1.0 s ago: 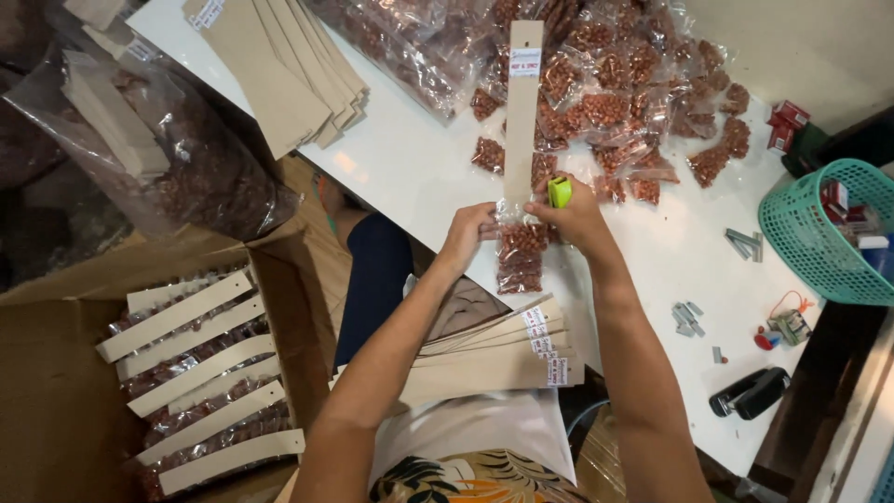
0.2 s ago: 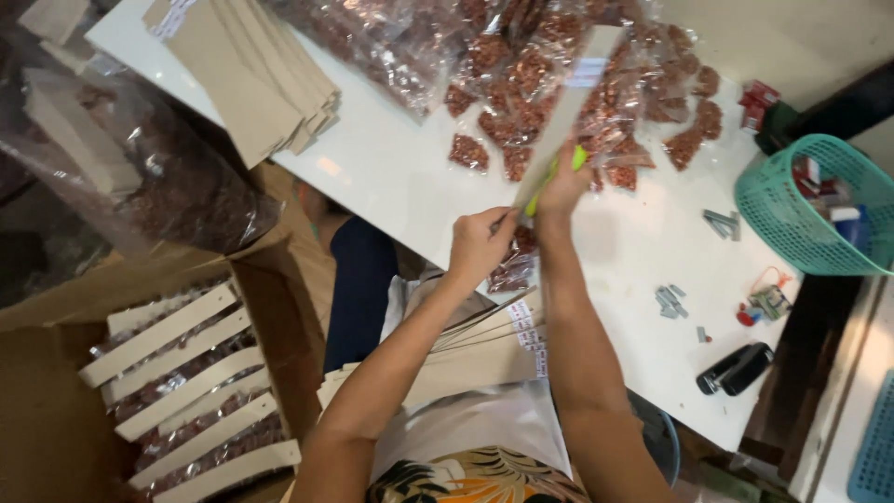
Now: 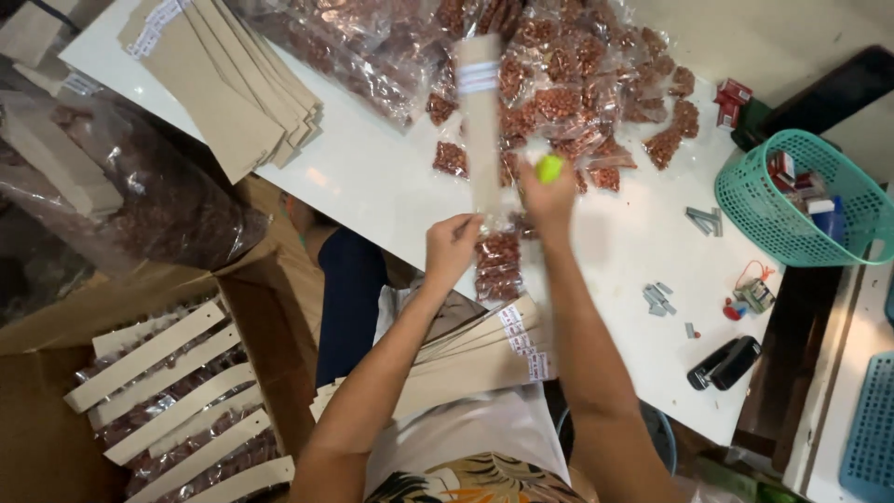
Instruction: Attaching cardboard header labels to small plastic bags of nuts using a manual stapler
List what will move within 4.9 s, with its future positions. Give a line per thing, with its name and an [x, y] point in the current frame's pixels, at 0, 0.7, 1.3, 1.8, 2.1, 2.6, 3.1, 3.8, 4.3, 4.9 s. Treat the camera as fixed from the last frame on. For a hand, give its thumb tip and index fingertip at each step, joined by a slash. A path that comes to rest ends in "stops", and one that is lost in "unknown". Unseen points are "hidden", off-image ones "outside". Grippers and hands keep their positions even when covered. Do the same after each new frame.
lime green stapler: [549, 169] [528, 202] [538, 175] [554, 221] [545, 254] [526, 183] [522, 160] [580, 186] [518, 168] [499, 146]
labelled cardboard strip with stapled nut bags: [486, 175] [478, 175] [513, 174] [453, 185] [456, 183] [473, 180] [492, 184] [458, 197] [472, 190] [480, 186]
small clear bag of nuts: [525, 175] [486, 229] [506, 238] hidden hidden hidden hidden hidden hidden hidden
small clear bag of nuts: hidden hidden hidden [527, 223] [525, 219] [483, 218] [495, 227] [475, 222] hidden hidden
small clear bag of nuts: hidden hidden hidden [533, 185] [533, 185] hidden hidden [533, 185] [477, 212] [485, 213]
left hand: [481, 218]/[485, 218] [474, 209]/[475, 204] [493, 214]/[500, 216] [453, 202]/[458, 206] [450, 198]/[448, 196] [472, 198]/[472, 194] [482, 205]/[486, 202] [456, 198]/[456, 194] [463, 185]/[468, 191] [469, 195]/[477, 193]
right hand: [512, 167]/[535, 163] [490, 209]/[499, 201] [546, 123]/[527, 150] [524, 239]/[550, 217] [542, 262]/[545, 245] [494, 192]/[497, 175] [530, 109]/[512, 138] [549, 190]/[567, 189] [487, 181]/[492, 169] [495, 94]/[483, 125]

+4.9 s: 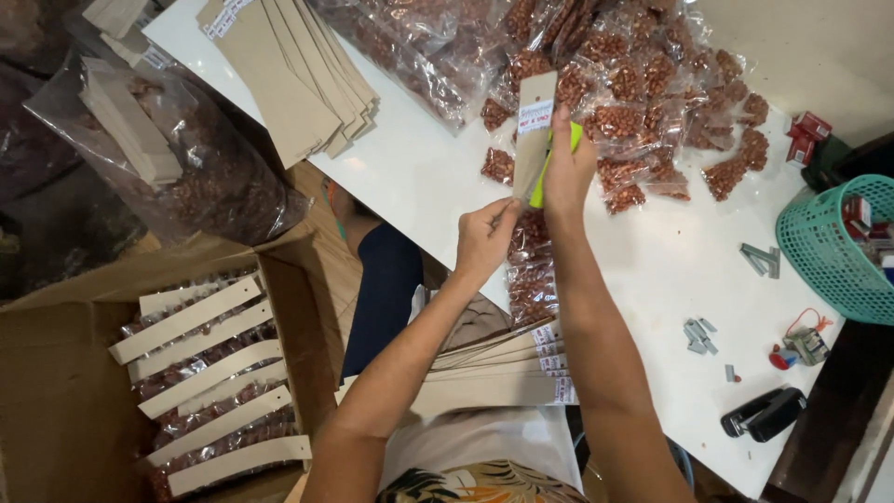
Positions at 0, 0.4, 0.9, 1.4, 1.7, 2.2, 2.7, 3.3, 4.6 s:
lime green stapler: [555, 162] [563, 152] [599, 209] [578, 157] [614, 152] [597, 137] [639, 162] [591, 158] [680, 192]
labelled cardboard strip with stapled nut bags: [528, 200] [510, 203] [504, 206] [526, 198] [535, 199] [556, 195] [522, 204] [535, 200] [523, 208]
small clear bag of nuts: [529, 228] [516, 218] [509, 211] hidden hidden hidden hidden hidden hidden
small clear bag of nuts: hidden [547, 184] [563, 210] [529, 200] [537, 204] [554, 210] [521, 198] hidden hidden
small clear bag of nuts: hidden hidden hidden hidden hidden hidden [608, 138] [536, 187] [521, 189]
left hand: [515, 207]/[523, 206] [500, 199]/[504, 197] [488, 186]/[492, 184] [527, 178]/[525, 179] [530, 180]/[532, 177] [548, 183]/[554, 185] [509, 170]/[508, 166] [529, 158]/[528, 154] [509, 155]/[508, 156]
right hand: [558, 110]/[540, 139] [538, 168]/[549, 158] [579, 219]/[583, 210] [534, 173]/[550, 162] [623, 93]/[615, 120] [600, 77]/[584, 104] [630, 166]/[640, 153] [553, 156]/[564, 148] [661, 195]/[678, 181]

